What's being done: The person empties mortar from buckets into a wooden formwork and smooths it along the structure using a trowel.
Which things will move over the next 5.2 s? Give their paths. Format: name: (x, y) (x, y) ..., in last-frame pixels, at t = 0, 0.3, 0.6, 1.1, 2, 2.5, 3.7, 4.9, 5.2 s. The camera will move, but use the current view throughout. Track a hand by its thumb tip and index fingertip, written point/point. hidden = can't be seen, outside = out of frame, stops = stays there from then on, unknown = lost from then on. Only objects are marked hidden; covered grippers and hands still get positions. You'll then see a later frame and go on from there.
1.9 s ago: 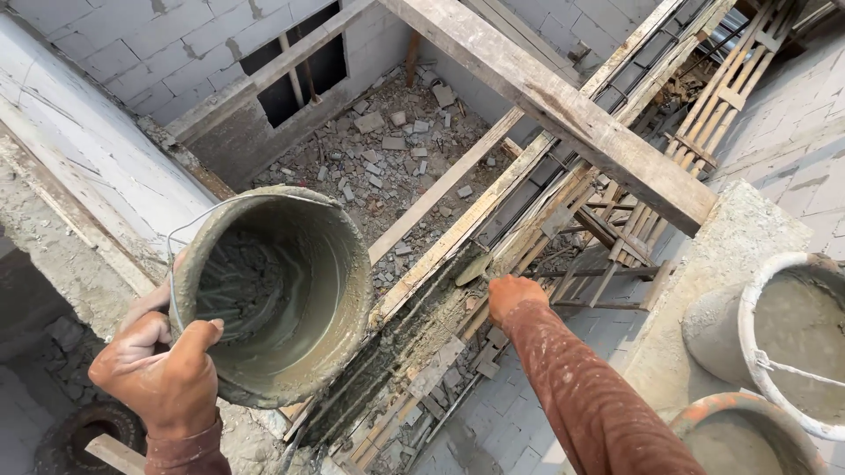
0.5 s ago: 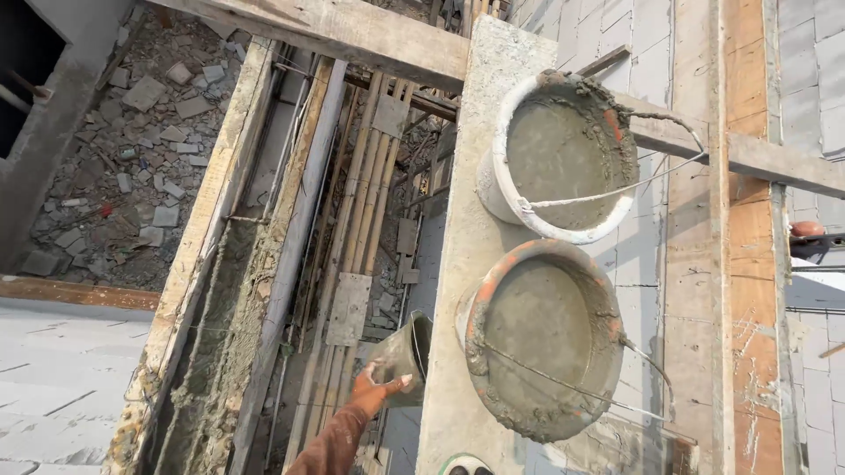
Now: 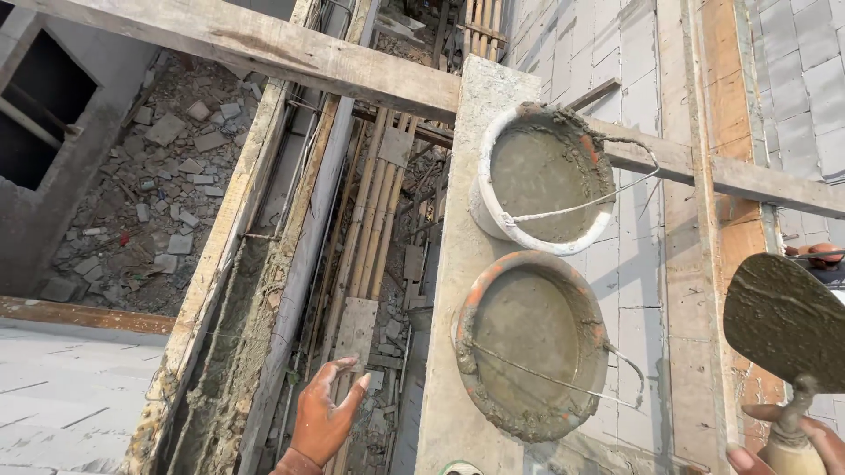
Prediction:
bucket with orange-patched rim: (531, 346) (531, 346) (529, 342) (529, 371) (534, 383) (536, 383) (538, 357) (560, 378) (549, 378)
trowel with wooden handle: (796, 363) (708, 396) (694, 396) (632, 363) (559, 351) (599, 394) (640, 347) (615, 339) (592, 403)
left hand: (365, 382)/(352, 365) (503, 382)/(489, 291) (499, 352)/(454, 299) (492, 393)/(447, 391) (484, 317)/(476, 336) (478, 324)/(484, 325) (479, 310)/(481, 339) (508, 330)/(514, 329) (492, 334)/(493, 325)
right hand: (763, 438)/(786, 417) (732, 460)/(738, 426) outside/(721, 435) (691, 443)/(666, 395) (581, 389)/(584, 379) (609, 409)/(615, 398) (654, 404)/(660, 379) (643, 377)/(658, 374) (581, 417)/(596, 410)

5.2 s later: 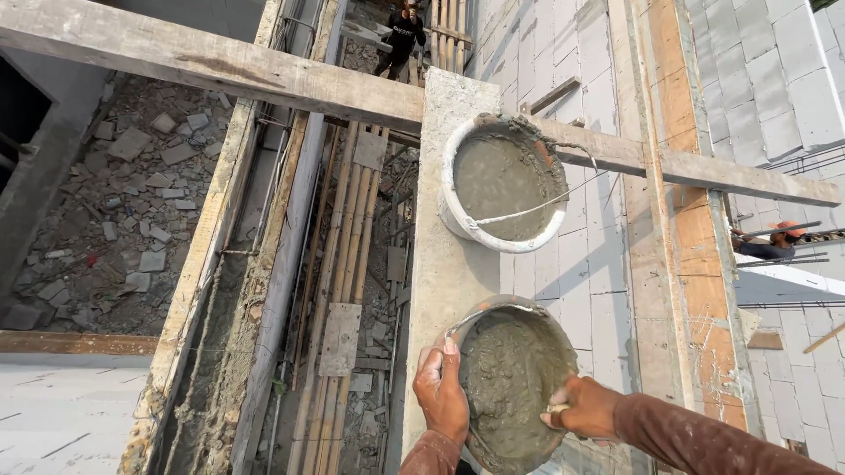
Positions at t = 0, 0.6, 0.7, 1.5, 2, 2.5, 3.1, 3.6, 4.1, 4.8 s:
bucket with orange-patched rim: (510, 384) (507, 376) (501, 371) (495, 376) (506, 366) (503, 368) (498, 370) (510, 386) (517, 388) (520, 390)
trowel with wooden handle: (556, 404) (538, 393) (550, 396) (524, 340) (550, 333) (561, 338) (577, 346) (569, 364) (578, 387) (531, 440)
right hand: (546, 419)/(561, 410) (564, 426)/(545, 388) (590, 434)/(560, 397) (549, 365)/(549, 364) (584, 373)/(579, 362) (573, 387)/(565, 364) (618, 392)/(595, 362) (612, 409)/(598, 396) (610, 423)/(611, 397) (538, 438)/(540, 441)

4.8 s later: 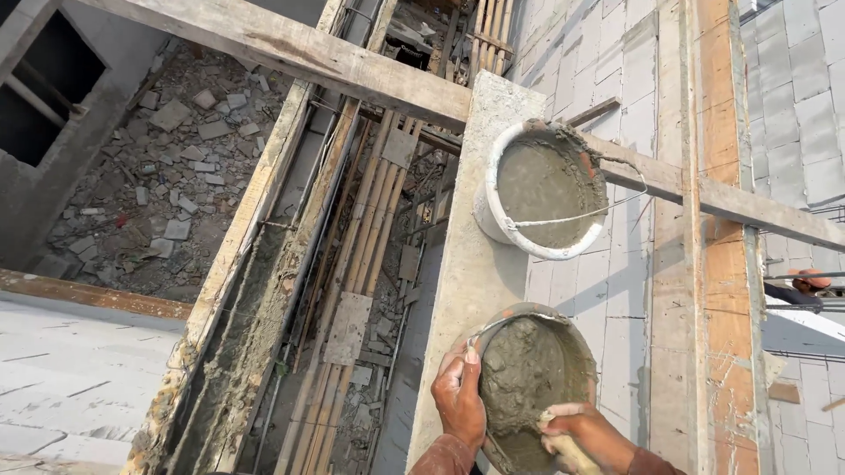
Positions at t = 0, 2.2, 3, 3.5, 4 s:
bucket with orange-patched rim: (531, 387) (483, 345) (483, 345) (343, 288) (282, 177)
trowel with wooden handle: (543, 430) hidden hidden (377, 160) (282, 44)
left hand: (473, 353)/(482, 350) (236, 269)/(206, 246) unknown

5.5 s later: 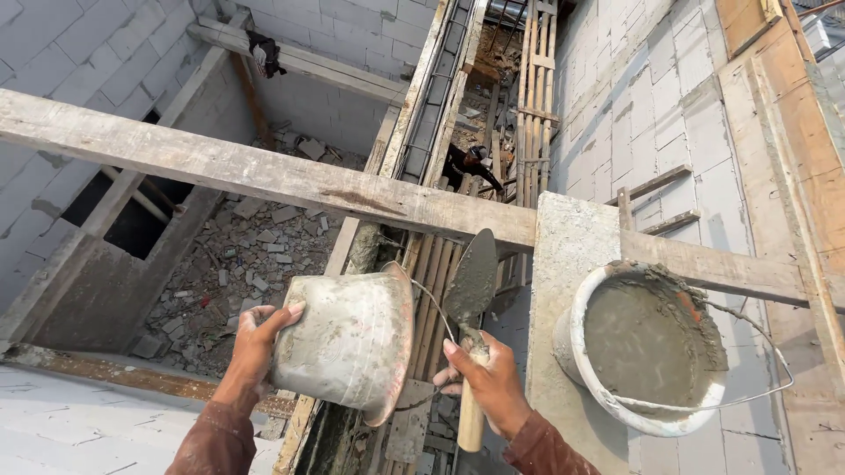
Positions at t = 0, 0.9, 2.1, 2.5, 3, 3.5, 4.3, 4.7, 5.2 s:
bucket with orange-patched rim: (346, 340) (307, 362) (247, 404) (284, 426) (272, 445) (294, 447) (281, 433) (276, 435) (306, 422)
trowel with wooden handle: (469, 314) (301, 303) (401, 322) (406, 344) (402, 350) (390, 354) (443, 262) (392, 343) (429, 351)
left hand: (294, 301)/(282, 303) (355, 411)/(281, 342) (191, 445)/(173, 410) outside/(186, 467) outside outside outside outside outside/(199, 474)
right hand: (450, 338)/(450, 339) (308, 351)/(336, 321) (429, 346)/(420, 329) (420, 375)/(425, 355) (438, 375)/(434, 353) (429, 357)/(432, 349) (457, 304)/(459, 285) (439, 373)/(425, 349) (449, 396)/(454, 362)

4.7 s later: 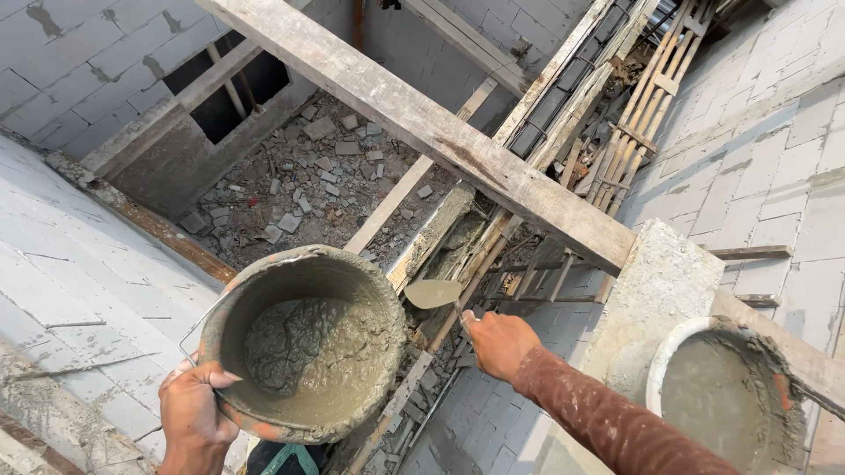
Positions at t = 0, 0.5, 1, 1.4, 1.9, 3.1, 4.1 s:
bucket with orange-patched rim: (304, 343) (327, 344) (367, 362) (351, 350) (302, 313) (365, 345) (266, 307)
trowel with wooden handle: (450, 297) (490, 316) (418, 350) (387, 399) (446, 333) (381, 395) (446, 313)
left hand: (229, 373)/(228, 347) (258, 375)/(256, 350) (344, 383)/(356, 373) (305, 359)/(313, 315) (269, 345)/(258, 294) (316, 362)/(326, 322) (208, 347)/(195, 314)
right hand: (487, 340)/(479, 313) (501, 362)/(509, 334) (421, 361)/(441, 358) (402, 410)/(406, 396) (477, 352)/(458, 355) (388, 429)/(398, 408) (480, 353)/(468, 324)

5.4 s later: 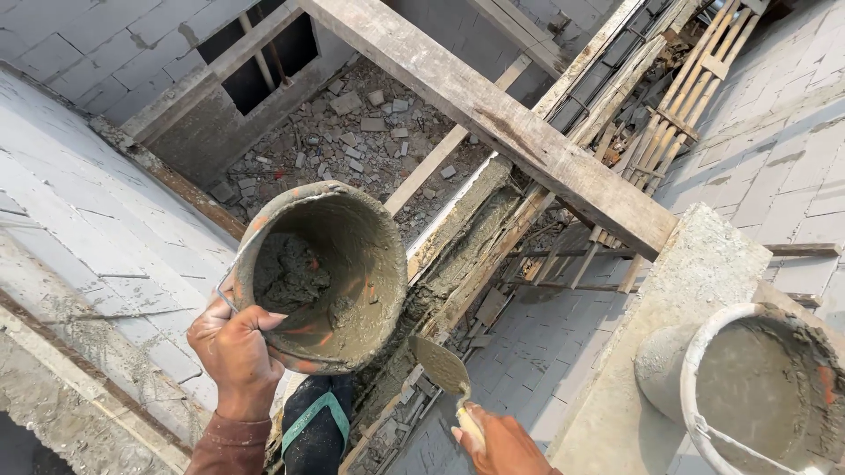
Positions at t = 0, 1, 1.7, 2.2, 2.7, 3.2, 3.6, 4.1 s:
bucket with orange-patched rim: (319, 277) (401, 303) (419, 313) (432, 311) (415, 321) (290, 255) stops
trowel with wooden handle: (457, 387) (420, 335) (439, 332) (482, 295) (410, 356) (402, 369) (431, 312) (427, 325)
left hand: (269, 311)/(258, 276) (348, 313)/(359, 298) (388, 314)/(391, 312) (428, 335)/(439, 319) (364, 341)/(382, 326) (255, 297)/(261, 254) (252, 301)/(247, 253) (253, 297)/(256, 261)
right hand: (467, 424)/(473, 393) (443, 368)/(439, 344) (457, 370)/(451, 340) (495, 329)/(493, 304) (420, 356)/(417, 365) (424, 402)/(393, 400) (440, 379)/(443, 343) (456, 372)/(452, 360)

